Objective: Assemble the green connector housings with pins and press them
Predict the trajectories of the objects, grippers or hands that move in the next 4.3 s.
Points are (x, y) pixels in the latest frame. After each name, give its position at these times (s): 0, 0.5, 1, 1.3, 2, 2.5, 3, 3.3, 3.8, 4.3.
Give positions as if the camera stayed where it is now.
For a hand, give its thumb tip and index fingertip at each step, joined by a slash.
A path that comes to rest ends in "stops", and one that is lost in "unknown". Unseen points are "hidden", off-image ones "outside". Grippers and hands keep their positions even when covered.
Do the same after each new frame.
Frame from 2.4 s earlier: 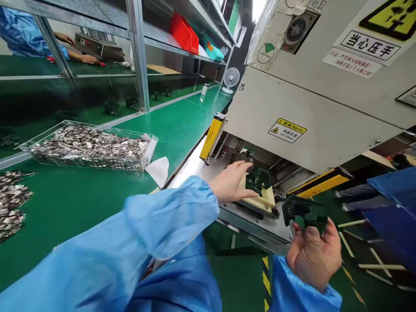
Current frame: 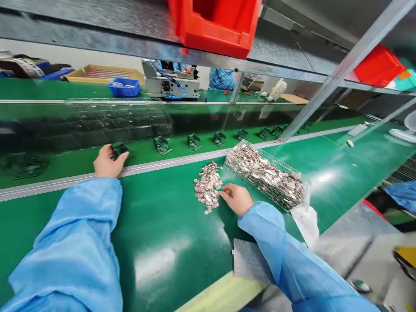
green connector housing: (119, 151) outside hidden hidden hidden hidden hidden hidden hidden hidden
green connector housing: (29, 165) (19, 159) (125, 181) (167, 219) (223, 246) (258, 278) (260, 284) (260, 286) (260, 290) (265, 301)
small metal pin: (218, 192) (228, 191) (237, 218) (251, 240) (262, 274) (266, 291) hidden hidden hidden hidden
left hand: (132, 154)/(115, 146) (44, 155)/outside (134, 187)/(122, 181) (172, 230)/(161, 213) (226, 258)/(218, 228) (264, 295)/(255, 257) (260, 293)/(257, 262) (260, 288)/(254, 264) (257, 288)/(255, 268) (264, 300)/(260, 277)
right hand: (222, 194)/(223, 195) (228, 191)/(237, 191) (238, 219)/(241, 224) (256, 244)/(257, 251) (270, 279)/(267, 284) (266, 285)/(267, 296) (267, 286)/(267, 294) (267, 286)/(267, 298) (268, 289)/(271, 297) (273, 304)/outside

